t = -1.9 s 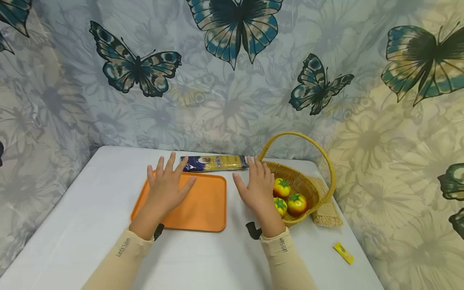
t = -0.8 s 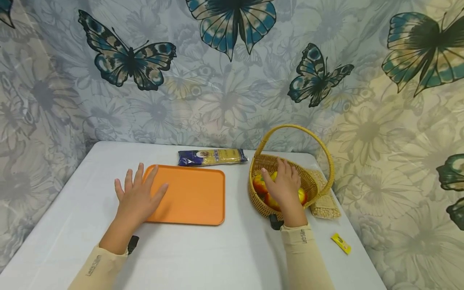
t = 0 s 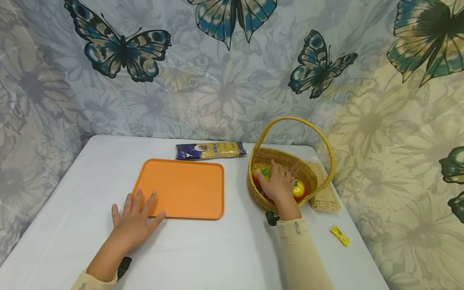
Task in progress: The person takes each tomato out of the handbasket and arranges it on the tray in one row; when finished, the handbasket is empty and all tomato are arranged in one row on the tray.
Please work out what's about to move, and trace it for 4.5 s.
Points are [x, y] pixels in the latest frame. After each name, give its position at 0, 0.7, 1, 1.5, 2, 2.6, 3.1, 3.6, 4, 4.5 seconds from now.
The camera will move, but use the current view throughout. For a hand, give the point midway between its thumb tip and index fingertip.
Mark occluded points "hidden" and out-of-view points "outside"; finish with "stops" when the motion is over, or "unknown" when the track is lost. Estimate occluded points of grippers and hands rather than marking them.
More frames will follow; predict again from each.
yellow-red tomato: [260, 176] [260, 176] [260, 176] [260, 174] [259, 174] [260, 173] [250, 157] [212, 176] [206, 180] [207, 181]
right hand: [272, 166] [267, 170] [267, 171] [267, 172] [265, 173] [267, 171] [253, 155] [215, 174] [208, 179] [208, 177]

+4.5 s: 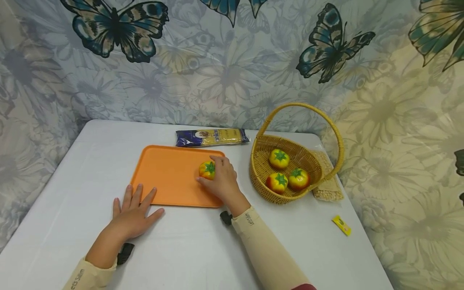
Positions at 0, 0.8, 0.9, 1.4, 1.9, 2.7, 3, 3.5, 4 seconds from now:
yellow-red tomato: [279, 159] [279, 159] [279, 159] [279, 159] [279, 158] [279, 152] [267, 138] [203, 141] [185, 159]
right hand: [210, 166] [278, 130] [283, 132] [287, 152] [285, 154] [285, 149] [271, 134] [207, 140] [188, 158]

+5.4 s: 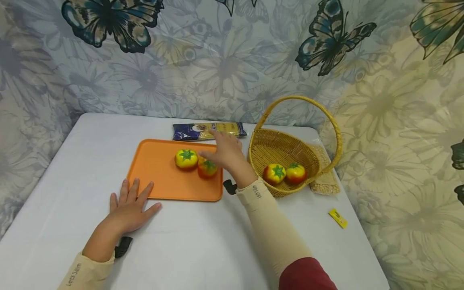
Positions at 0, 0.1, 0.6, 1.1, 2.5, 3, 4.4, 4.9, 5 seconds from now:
yellow-red tomato: [274, 174] [274, 174] [274, 174] [274, 173] [270, 157] [228, 139] [163, 155] stops
right hand: [210, 141] [225, 137] [278, 153] [277, 165] [272, 153] [227, 134] [161, 152] [165, 141] [173, 136]

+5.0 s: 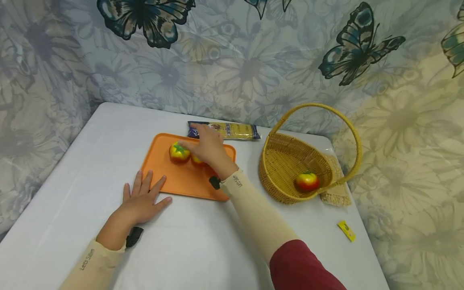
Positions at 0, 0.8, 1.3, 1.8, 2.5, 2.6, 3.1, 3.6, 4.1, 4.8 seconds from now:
yellow-red tomato: [307, 182] [307, 182] [301, 179] [298, 177] [291, 176] [291, 171] [276, 147] [210, 129] [154, 135] [152, 146]
right hand: [191, 133] [305, 142] [306, 164] [296, 170] [290, 171] [290, 167] [274, 136] [206, 123] [150, 133] [149, 146]

